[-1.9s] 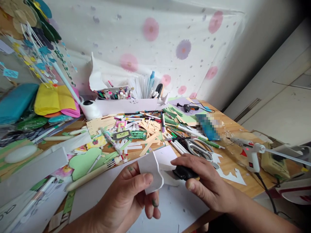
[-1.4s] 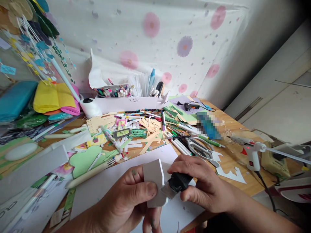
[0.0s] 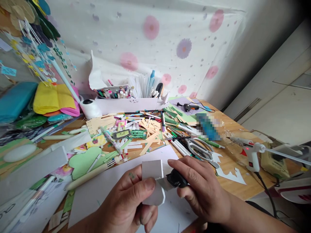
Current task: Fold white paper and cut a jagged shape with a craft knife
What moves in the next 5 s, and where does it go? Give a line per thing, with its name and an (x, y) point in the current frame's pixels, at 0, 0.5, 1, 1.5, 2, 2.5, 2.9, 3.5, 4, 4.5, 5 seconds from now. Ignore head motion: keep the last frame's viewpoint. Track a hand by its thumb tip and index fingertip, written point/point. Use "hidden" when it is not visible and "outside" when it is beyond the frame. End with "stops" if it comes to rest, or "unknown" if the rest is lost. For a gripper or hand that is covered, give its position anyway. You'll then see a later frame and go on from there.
small white card piece with a wavy edge: (153, 181) (155, 182) (152, 182) (151, 176) (153, 182) (156, 188) (153, 183) (152, 175) (155, 187) (154, 177) (152, 173)
black craft knife: (175, 179) (174, 177) (178, 173) (185, 175) (178, 176) (175, 183) (175, 180) (181, 173) (178, 180) (195, 159) (178, 173)
left hand: (156, 181)/(163, 189) (157, 179)/(161, 194) (153, 174)/(151, 198) (152, 170)/(146, 190) (154, 175)/(150, 186) (156, 185)/(155, 194) (157, 179)/(157, 179) (155, 171)/(157, 177) (154, 182)/(161, 198) (154, 176)/(151, 199) (154, 168)/(158, 183)
right hand: (180, 195)/(168, 163) (179, 192)/(168, 162) (180, 186)/(173, 158) (190, 191)/(177, 163) (184, 179)/(173, 181) (183, 188)/(173, 190) (182, 182)/(176, 191) (185, 184)/(173, 167) (182, 201)/(168, 173) (187, 169)/(186, 151) (180, 185)/(169, 169)

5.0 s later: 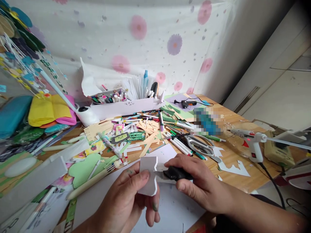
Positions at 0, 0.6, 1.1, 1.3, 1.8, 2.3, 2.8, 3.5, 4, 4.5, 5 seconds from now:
small white card piece with a wavy edge: (148, 175) (148, 184) (147, 182) (146, 181) (148, 183) (153, 180) (151, 171) (147, 171) (148, 177) (149, 184) (147, 178)
black craft knife: (175, 173) (171, 175) (169, 174) (171, 174) (176, 175) (183, 157) (178, 173) (174, 176) (174, 184) (177, 192) (176, 180)
left hand: (150, 171)/(155, 185) (150, 176)/(140, 212) (149, 174)/(140, 200) (149, 174)/(140, 199) (148, 174)/(141, 194) (154, 176)/(155, 184) (152, 172)/(159, 166) (152, 174)/(152, 175) (150, 181)/(149, 192) (148, 192)/(151, 176) (148, 184)/(143, 187)
right hand: (176, 186)/(166, 169) (176, 178)/(173, 191) (172, 175)/(178, 191) (173, 173)/(180, 192) (176, 185)/(171, 178) (184, 165)/(175, 160) (179, 187)/(169, 170) (174, 192)/(167, 171) (178, 203)/(165, 173) (182, 216)/(166, 178) (179, 197)/(169, 168)

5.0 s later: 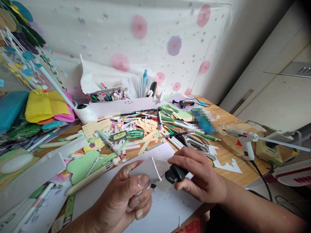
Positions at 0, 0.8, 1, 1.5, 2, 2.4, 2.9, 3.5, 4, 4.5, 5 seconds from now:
black craft knife: (174, 174) (174, 171) (172, 174) (169, 179) (166, 186) (176, 173) (169, 179) (169, 176) (172, 173) (175, 166) (172, 171)
left hand: (148, 177)/(143, 180) (148, 167)/(139, 184) (149, 168)/(143, 181) (150, 171)/(145, 181) (151, 174)/(142, 186) (145, 165)/(134, 182) (146, 166)/(138, 182) (146, 169)/(139, 185) (148, 168)/(137, 188) (149, 167)/(138, 185) (149, 168)/(142, 181)
right hand: (176, 189)/(168, 164) (179, 174)/(168, 176) (176, 178)/(166, 180) (174, 184)/(168, 187) (171, 190)/(170, 195) (182, 185)/(169, 176) (171, 195)/(161, 170) (170, 192)/(161, 165) (169, 189)/(164, 163) (179, 178)/(166, 168) (175, 183)/(162, 173)

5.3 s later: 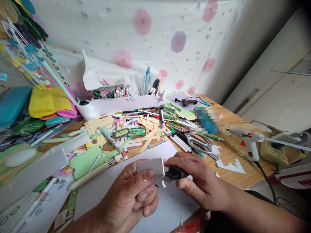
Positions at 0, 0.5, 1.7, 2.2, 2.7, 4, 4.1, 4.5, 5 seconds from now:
small white card piece with a wavy edge: (151, 171) (151, 167) (146, 158) (147, 161) (148, 161) (147, 161) (148, 161) (146, 158) (145, 159)
black craft knife: (175, 173) (174, 168) (172, 164) (170, 167) (169, 168) (167, 168) (170, 168) (177, 164) (173, 161)
left hand: (155, 172)/(148, 187) (154, 168)/(146, 187) (147, 157)/(140, 184) (146, 158)/(140, 185) (147, 158)/(141, 184) (148, 158)/(142, 184) (148, 158)/(140, 186) (145, 157)/(141, 183) (151, 162)/(151, 177)
right hand: (179, 186)/(165, 171) (176, 180)/(165, 167) (175, 169)/(168, 169) (170, 171)/(165, 173) (170, 171)/(166, 175) (171, 171)/(168, 181) (172, 173)/(165, 174) (180, 172)/(169, 167) (173, 166)/(166, 162)

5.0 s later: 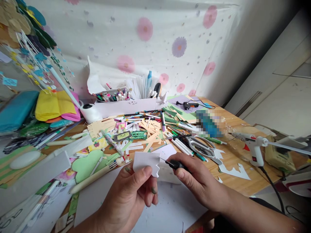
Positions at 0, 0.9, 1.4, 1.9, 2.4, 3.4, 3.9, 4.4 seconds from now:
small white card piece with a wavy edge: (147, 163) (145, 168) (147, 174) (147, 175) (150, 180) (145, 163) (148, 170) (149, 173)
black craft knife: (175, 165) (174, 168) (173, 172) (171, 171) (171, 175) (174, 167) (175, 171) (174, 173)
left hand: (152, 166)/(153, 182) (155, 175)/(153, 189) (154, 177)/(152, 214) (156, 178)/(156, 211) (154, 185)/(152, 217) (147, 164)/(137, 182) (150, 169)/(139, 186) (152, 173)/(146, 183)
right hand: (174, 171)/(167, 167) (174, 174)/(166, 168) (175, 183)/(166, 175) (173, 186)/(165, 172) (173, 194)/(164, 173) (175, 171)/(169, 170) (174, 178)/(169, 173) (174, 177)/(170, 177)

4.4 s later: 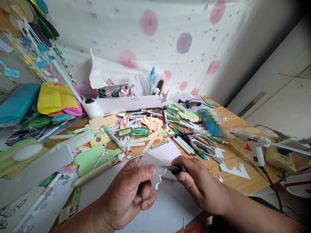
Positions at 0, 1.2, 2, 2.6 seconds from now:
small white card piece with a wavy edge: (153, 168) (153, 169) (160, 162) (153, 159)
black craft knife: (177, 170) (174, 173) (187, 163) (179, 170)
left hand: (156, 169)/(150, 179) (160, 170)/(147, 191) (167, 170)/(164, 170) (162, 166)/(154, 185)
right hand: (177, 174)/(172, 174) (178, 179)/(176, 187) (172, 164)/(178, 170) (181, 176)/(172, 178)

